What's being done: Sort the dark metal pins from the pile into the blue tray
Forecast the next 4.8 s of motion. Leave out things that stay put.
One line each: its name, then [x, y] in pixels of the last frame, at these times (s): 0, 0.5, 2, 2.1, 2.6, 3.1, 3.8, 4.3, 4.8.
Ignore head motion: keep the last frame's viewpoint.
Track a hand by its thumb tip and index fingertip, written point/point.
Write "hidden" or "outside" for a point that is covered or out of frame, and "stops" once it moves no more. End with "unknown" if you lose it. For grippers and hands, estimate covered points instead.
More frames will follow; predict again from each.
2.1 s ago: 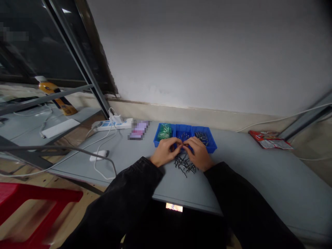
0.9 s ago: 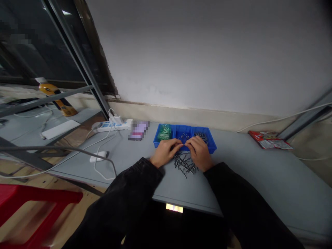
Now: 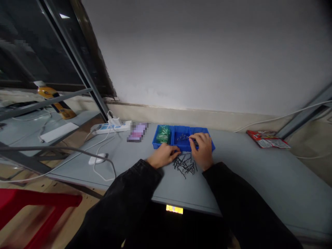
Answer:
dark metal pin: hidden [179, 153] [181, 146] stops
left hand: [180, 153]/[180, 154] [179, 155]/[179, 156] [181, 148]/[181, 150] [180, 147]/[181, 150] [179, 145]/[179, 147] [178, 145]/[179, 146] [180, 148]/[180, 150] stops

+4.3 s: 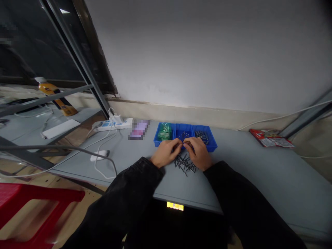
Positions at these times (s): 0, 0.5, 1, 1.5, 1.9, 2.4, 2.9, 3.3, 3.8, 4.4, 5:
dark metal pin: [183, 143] [184, 143] [187, 140] [190, 136] hidden hidden hidden hidden hidden hidden hidden
dark metal pin: hidden hidden hidden hidden [181, 152] [185, 144] [184, 143] [184, 143] [185, 142] stops
left hand: [182, 146]/[182, 148] [182, 145]/[183, 146] [181, 143]/[181, 143] [182, 152]/[183, 151] [180, 153]/[181, 154] [184, 148]/[184, 146] [183, 145]/[184, 145] [183, 145]/[184, 146] [182, 145]/[183, 147] [182, 145]/[183, 146] [181, 143]/[183, 144]
right hand: [185, 144]/[185, 147] [187, 142]/[187, 147] [189, 140]/[189, 142] [192, 137]/[190, 136] [190, 139]/[188, 139] [185, 142]/[187, 147] [187, 142]/[185, 145] [186, 143]/[185, 146] [186, 144]/[184, 143] [186, 143]/[184, 144] [190, 140]/[188, 143]

